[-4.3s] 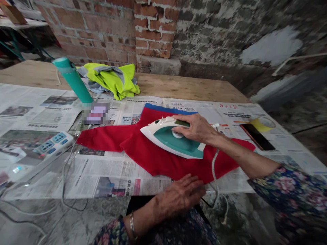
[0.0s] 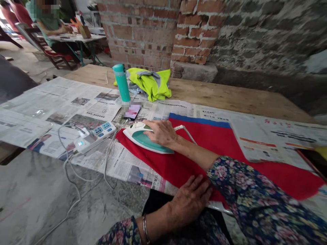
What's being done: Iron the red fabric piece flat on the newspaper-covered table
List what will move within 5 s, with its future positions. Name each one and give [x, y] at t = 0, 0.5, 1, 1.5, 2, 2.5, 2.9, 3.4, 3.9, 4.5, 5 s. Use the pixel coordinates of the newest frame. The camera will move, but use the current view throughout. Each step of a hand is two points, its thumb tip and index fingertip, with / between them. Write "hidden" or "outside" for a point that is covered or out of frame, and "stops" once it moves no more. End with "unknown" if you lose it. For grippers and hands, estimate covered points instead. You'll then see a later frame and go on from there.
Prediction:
white and teal iron: [149, 138] [176, 158] [151, 139] [183, 138] [239, 127] [242, 200] [305, 200] outside [273, 187] [239, 134] [202, 144]
left hand: [207, 201]/[212, 189] [208, 204]/[212, 194] [204, 203]/[211, 192] [199, 201]/[212, 193] [200, 197]/[209, 190] [165, 181]/[173, 186] [160, 178]/[167, 183] [173, 187]/[172, 182] [231, 212]/[246, 200] [237, 216]/[250, 212] [240, 220]/[252, 214]
right hand: [144, 132]/[141, 124] [172, 152]/[163, 142] [148, 135]/[143, 125] [180, 131]/[176, 122] [234, 116]/[234, 106] [246, 194]/[237, 169] [311, 188]/[306, 170] outside [277, 175]/[270, 157] [237, 126]/[232, 116] [199, 136]/[194, 127]

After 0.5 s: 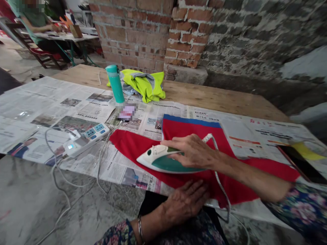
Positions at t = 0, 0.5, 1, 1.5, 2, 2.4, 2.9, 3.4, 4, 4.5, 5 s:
white and teal iron: [171, 159] [146, 141] [177, 139] [228, 127] [233, 196] [286, 192] outside [260, 182] [229, 134] [196, 144] [226, 126]
left hand: [203, 203]/[206, 192] [199, 202]/[205, 191] [194, 200]/[206, 191] [195, 196]/[203, 188] [160, 182]/[169, 186] [156, 180]/[162, 184] [169, 188]/[167, 182] [224, 209]/[237, 195] [229, 212]/[241, 207] [233, 215]/[243, 208] [236, 216]/[243, 208]
right hand: [168, 153]/[158, 142] [143, 136]/[138, 126] [175, 132]/[170, 123] [224, 116]/[224, 107] [237, 189]/[228, 167] [292, 181]/[286, 164] outside [262, 170]/[256, 154] [227, 125]/[222, 117] [193, 136]/[188, 127] [224, 116]/[224, 110]

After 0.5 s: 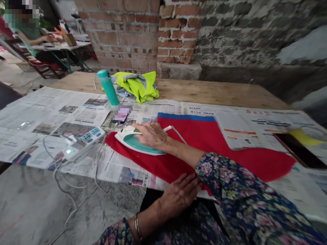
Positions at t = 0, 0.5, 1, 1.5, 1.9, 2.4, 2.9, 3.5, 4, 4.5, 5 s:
white and teal iron: [141, 140] [171, 136] [221, 120] [226, 187] [281, 180] [324, 176] [253, 172] [222, 127] [189, 139] [220, 119] [189, 163]
left hand: [196, 195]/[202, 184] [191, 195]/[202, 185] [191, 191]/[199, 182] [156, 179]/[165, 183] [152, 177]/[159, 181] [164, 184]/[163, 179] [221, 201]/[233, 187] [226, 204]/[237, 198] [229, 206]/[239, 199] [231, 207]/[239, 199] [220, 217]/[229, 210]
right hand: [136, 136]/[132, 127] [168, 129]/[163, 121] [216, 110]/[216, 101] [229, 181]/[220, 159] [285, 168]/[280, 153] outside [254, 160]/[248, 145] [219, 119]/[215, 111] [185, 132]/[181, 124] [216, 110]/[217, 103] [185, 155]/[176, 144]

